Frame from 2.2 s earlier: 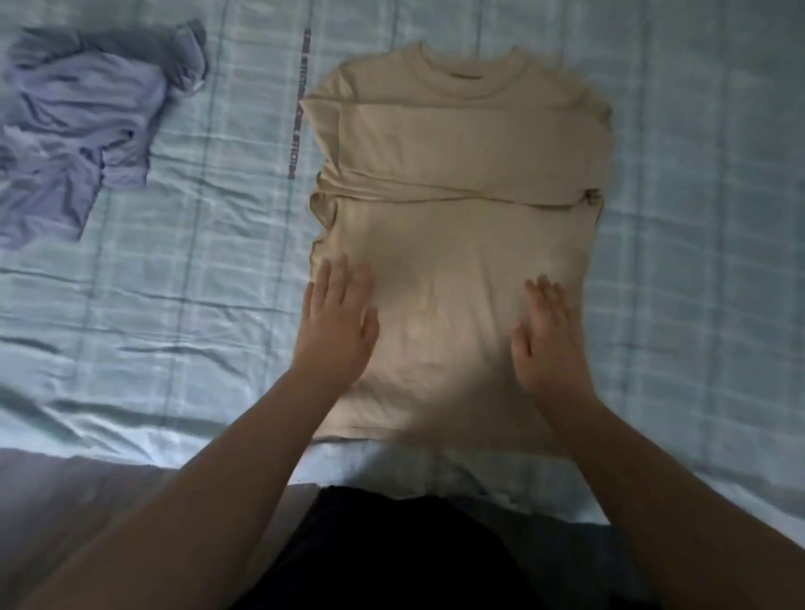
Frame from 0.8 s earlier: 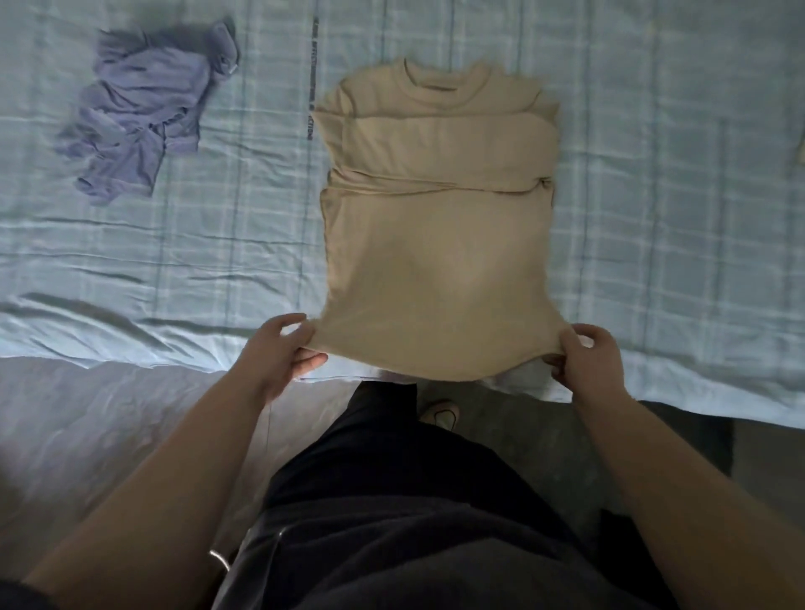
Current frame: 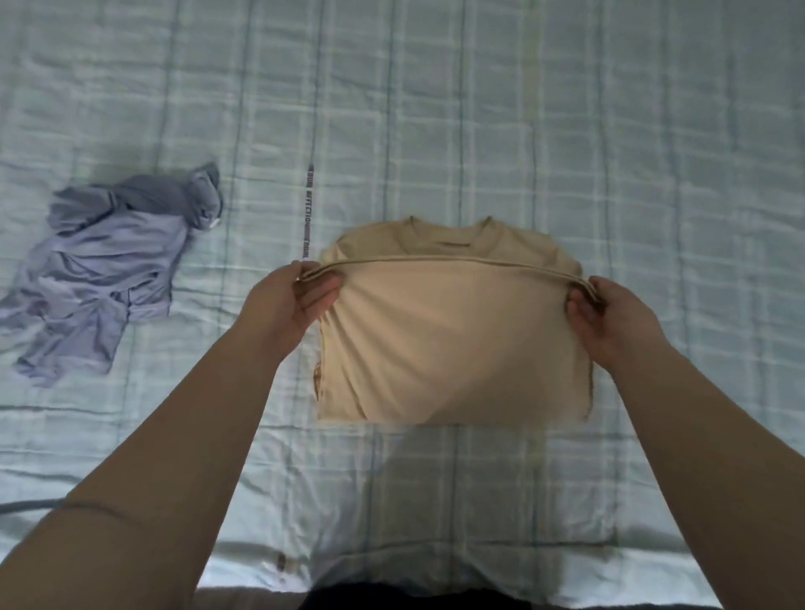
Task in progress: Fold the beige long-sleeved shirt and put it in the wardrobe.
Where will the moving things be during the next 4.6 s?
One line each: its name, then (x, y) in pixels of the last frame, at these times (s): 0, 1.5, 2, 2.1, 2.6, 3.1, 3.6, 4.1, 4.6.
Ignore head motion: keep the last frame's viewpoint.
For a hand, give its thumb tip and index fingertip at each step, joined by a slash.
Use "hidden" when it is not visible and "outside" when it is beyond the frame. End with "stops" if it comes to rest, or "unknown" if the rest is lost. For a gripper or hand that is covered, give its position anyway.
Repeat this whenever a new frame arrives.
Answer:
beige long-sleeved shirt: (453, 327) (455, 310) (455, 307) (457, 307) (456, 297) (412, 295) (375, 305) (367, 298) (379, 299)
left hand: (304, 267)/(319, 271) (389, 254)/(377, 222) (537, 246)/(546, 235) (558, 251)/(561, 238) (563, 265)/(558, 240) (399, 232)/(414, 216) (322, 240)/(341, 227) (333, 317)/(345, 286) (358, 351)/(362, 313)
right hand: (594, 283)/(587, 279) (522, 266)/(531, 240) (563, 338)/(584, 304) (566, 356)/(593, 329) (558, 362)/(572, 340) (385, 370)/(387, 314) (314, 392)/(304, 345) (390, 368)/(388, 343) (392, 349)/(401, 310)

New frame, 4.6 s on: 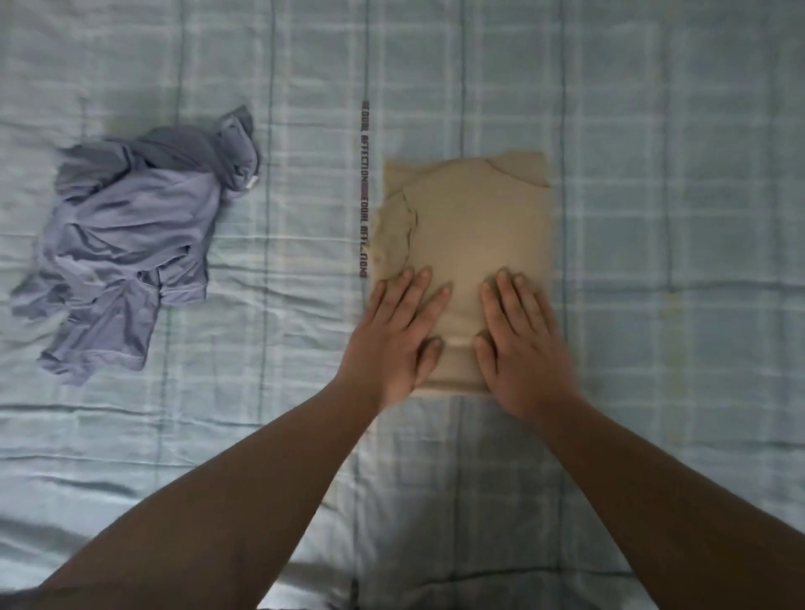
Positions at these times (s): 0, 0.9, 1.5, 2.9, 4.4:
beige long-sleeved shirt: (463, 270) (469, 269) (483, 180) (479, 209) hidden
left hand: (436, 337)/(440, 289) (394, 362)/(426, 293) (389, 147)/(401, 185) (387, 205)/(351, 218) unknown
right hand: (480, 334)/(491, 284) (537, 360)/(505, 313) (563, 151)/(555, 183) (547, 201)/(577, 182) unknown

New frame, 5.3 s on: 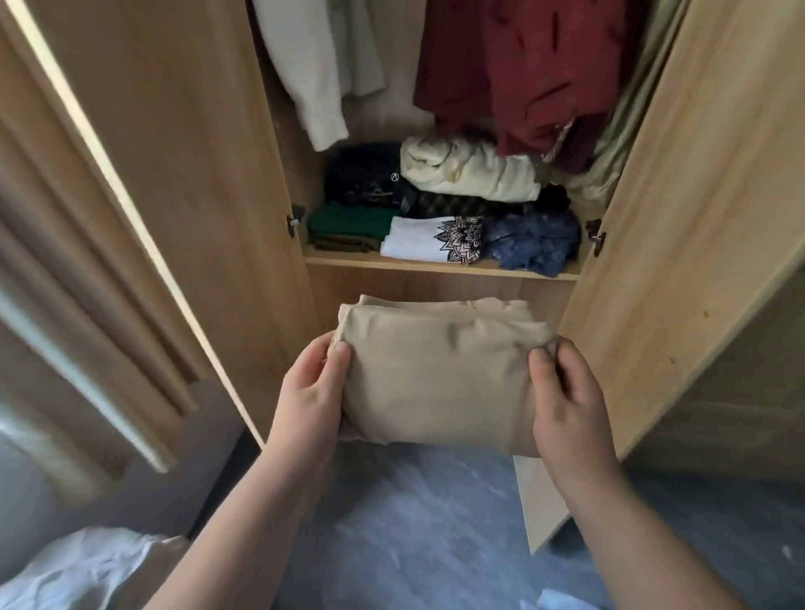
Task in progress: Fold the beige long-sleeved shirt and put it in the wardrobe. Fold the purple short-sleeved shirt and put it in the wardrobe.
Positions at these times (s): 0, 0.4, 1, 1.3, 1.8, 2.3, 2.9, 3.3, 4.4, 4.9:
beige long-sleeved shirt: (440, 375) (427, 258) (425, 178) (432, 212) (430, 195) (430, 199) (433, 202) hidden hidden hidden
left hand: (341, 344)/(359, 332) (367, 257)/(377, 253) (395, 181)/(400, 186) (403, 216)/(398, 222) (429, 217)/(428, 205) (428, 219)/(429, 207) (551, 316)/(565, 291) outside outside outside
right hand: (540, 348)/(525, 360) (483, 261)/(479, 271) (474, 186)/(471, 191) (468, 215)/(471, 226) (436, 212)/(442, 204) (442, 217)/(451, 207) (578, 335)/(613, 320) outside outside outside

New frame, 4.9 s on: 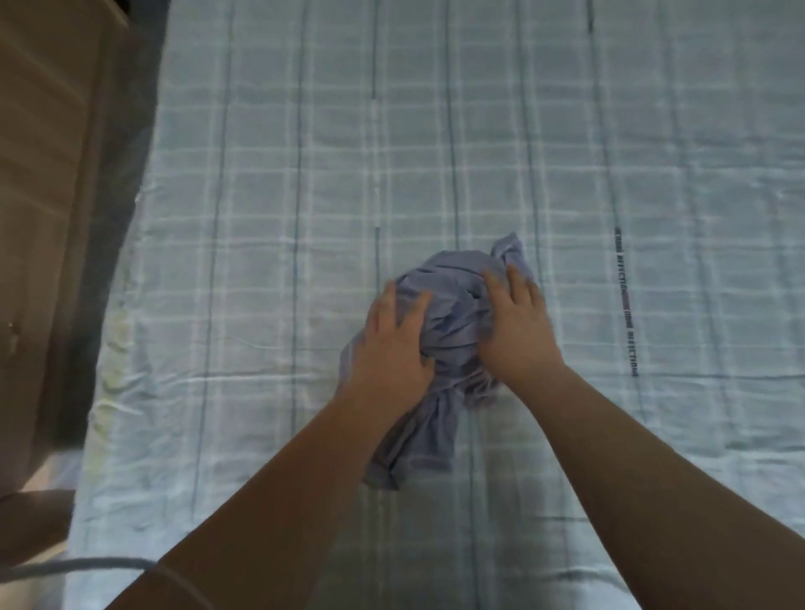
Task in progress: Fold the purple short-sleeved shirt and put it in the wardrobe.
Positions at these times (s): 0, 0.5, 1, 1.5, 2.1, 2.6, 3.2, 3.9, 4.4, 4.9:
purple short-sleeved polo shirt: (443, 340) (440, 386) (488, 401) (418, 422) hidden hidden hidden hidden hidden hidden
left hand: (426, 352)/(418, 291) (433, 382)/(412, 324) (458, 429)/(448, 400) (269, 493)/(290, 484) unknown
right hand: (481, 327)/(489, 274) (490, 398)/(489, 377) (567, 406)/(559, 399) (613, 496)/(595, 476) unknown

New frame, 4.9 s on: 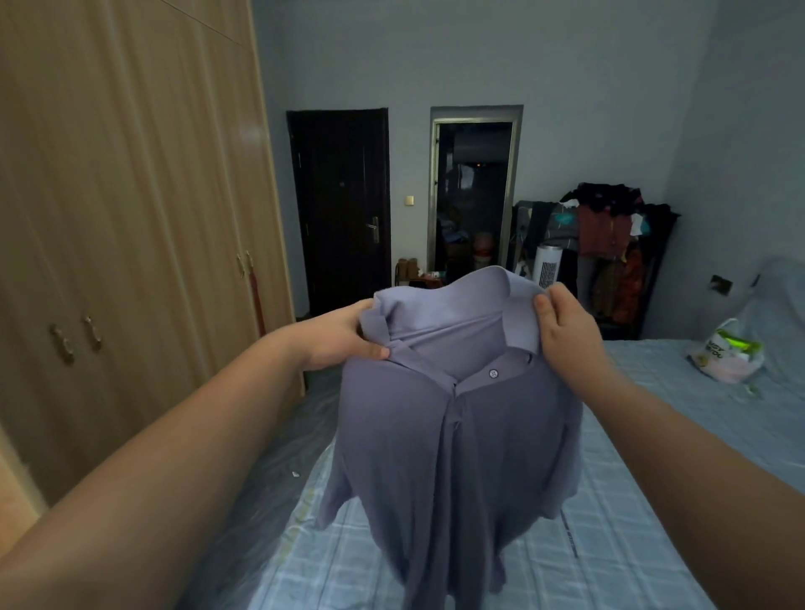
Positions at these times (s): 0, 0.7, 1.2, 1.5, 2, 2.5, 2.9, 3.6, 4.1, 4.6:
purple short-sleeved polo shirt: (455, 440) (487, 455) (483, 443) (480, 454) (533, 512) (591, 536) (595, 556) (548, 555) (549, 543) (549, 553)
left hand: (395, 356)/(400, 312) (411, 340)/(399, 332) (371, 312)/(352, 320) (378, 326)/(370, 337) (397, 369)/(402, 378) (459, 369)/(454, 378) (486, 431)/(483, 437) (479, 466)/(474, 469) (514, 483)/(510, 464) (496, 498)/(507, 490)
right hand: (538, 295)/(548, 319) (618, 332)/(604, 339) (607, 319)/(618, 323) (625, 321)/(634, 331) (688, 367)/(690, 382) (716, 389)/(712, 391) (642, 447)/(636, 450) (591, 486)/(589, 485) (556, 487)/(557, 467) (586, 509)/(563, 496)

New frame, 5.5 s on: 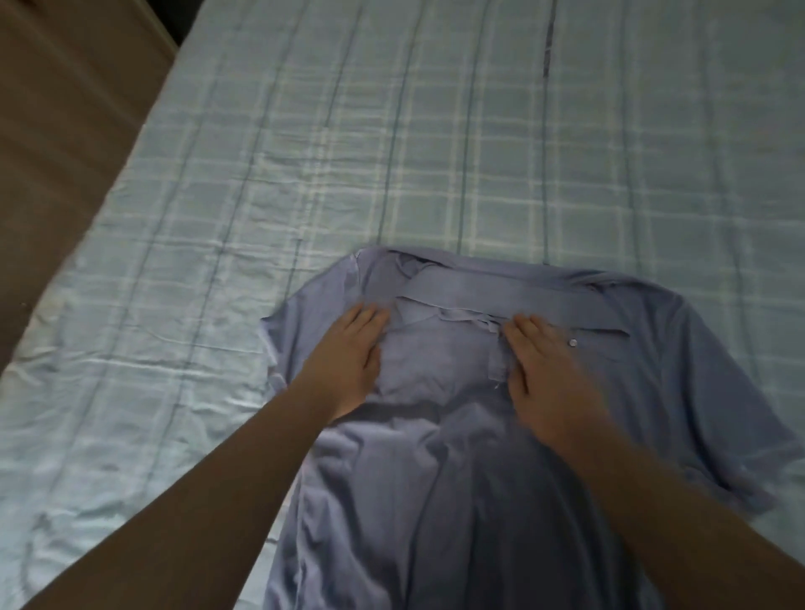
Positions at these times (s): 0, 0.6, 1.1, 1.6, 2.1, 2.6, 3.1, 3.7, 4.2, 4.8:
purple short-sleeved polo shirt: (484, 459) (447, 452) (417, 432) (421, 436) (476, 453) (488, 457) (488, 449) (509, 438) (525, 442) (497, 428)
left hand: (373, 346)/(380, 312) (272, 323)/(258, 332) (246, 307)/(250, 310) (280, 296)/(272, 295) (390, 355)/(405, 332) (390, 382)/(388, 341) (596, 397)/(593, 351) (697, 401)/(696, 354) (683, 370)/(684, 329) (618, 272)/(642, 269)
right hand: (514, 366)/(511, 325) (332, 354)/(343, 312) (299, 346)/(323, 309) (335, 352)/(358, 311) (452, 384)/(472, 339) (436, 392)/(455, 351) (750, 458)/(760, 429) outside (797, 384)/(802, 396) (613, 366)/(598, 341)

